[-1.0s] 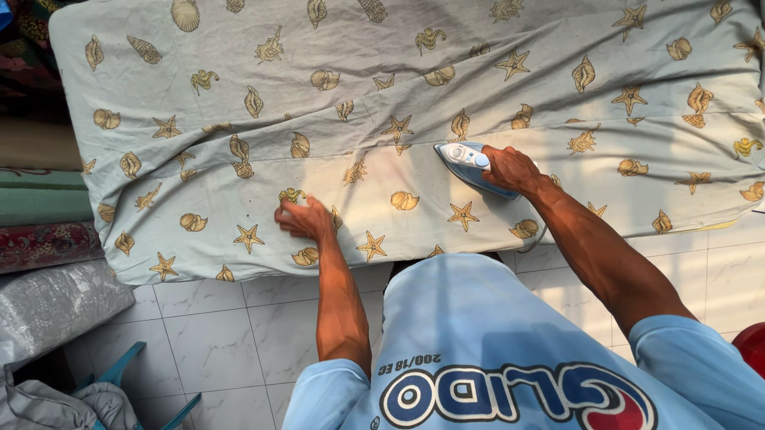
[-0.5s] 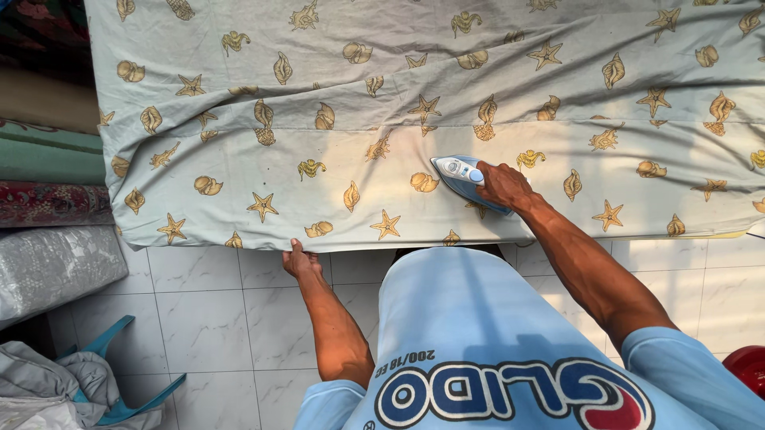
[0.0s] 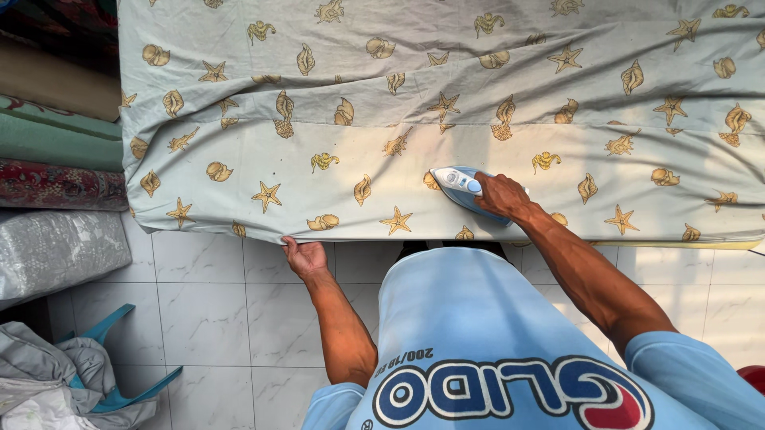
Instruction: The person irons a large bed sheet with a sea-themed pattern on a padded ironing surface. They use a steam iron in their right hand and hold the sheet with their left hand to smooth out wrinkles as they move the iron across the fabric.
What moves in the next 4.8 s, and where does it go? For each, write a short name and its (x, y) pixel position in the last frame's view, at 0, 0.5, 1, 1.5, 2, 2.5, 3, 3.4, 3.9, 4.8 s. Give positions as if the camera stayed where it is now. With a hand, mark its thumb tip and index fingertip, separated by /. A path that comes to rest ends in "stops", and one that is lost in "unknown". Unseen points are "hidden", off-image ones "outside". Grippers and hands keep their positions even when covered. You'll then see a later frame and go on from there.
blue and white steam iron: (471, 191) (468, 166) (427, 206) (435, 167) (422, 182) (406, 180) (387, 182) (341, 173) (372, 194) (357, 214)
seashell-patterned bed sheet: (442, 119) (444, 124) (440, 127) (427, 129) (425, 113) (422, 116) (418, 125) (403, 126) (405, 123) (396, 123)
left hand: (283, 236)/(280, 227) (281, 239)/(277, 231) (279, 240)/(281, 239) (287, 234)/(290, 237) (308, 162)/(292, 152) (296, 127)/(291, 124) (285, 119)/(283, 113) (251, 172)/(233, 176) (287, 231)/(288, 236) (256, 222)/(263, 211)
right hand: (481, 199)/(481, 187) (476, 166)/(478, 157) (432, 212)/(431, 201) (440, 163)/(445, 164) (425, 184)/(431, 178) (410, 188)/(414, 176) (388, 191)/(395, 180) (342, 174)/(345, 164) (371, 197)/(375, 185) (359, 219)/(366, 209)

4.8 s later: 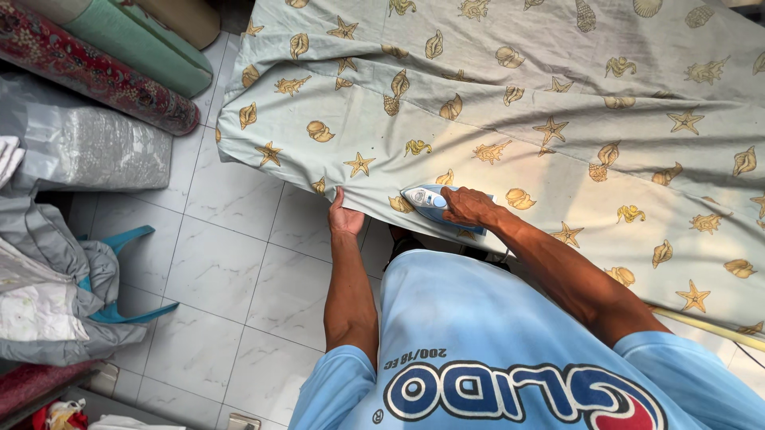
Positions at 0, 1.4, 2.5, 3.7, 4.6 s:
blue and white steam iron: (440, 207) (605, 179) (571, 175) (526, 129) (532, 123)
seashell-patterned bed sheet: (508, 129) (536, 113) (564, 96) stops
left hand: (339, 186)/(347, 177) (327, 167)/(335, 164) (416, 208)/(407, 207) (546, 142)/(525, 143) (549, 141)/(520, 130)
right hand: (445, 211)/(455, 203) (614, 191)/(625, 181) (536, 329)/(538, 325) outside outside/(550, 425)

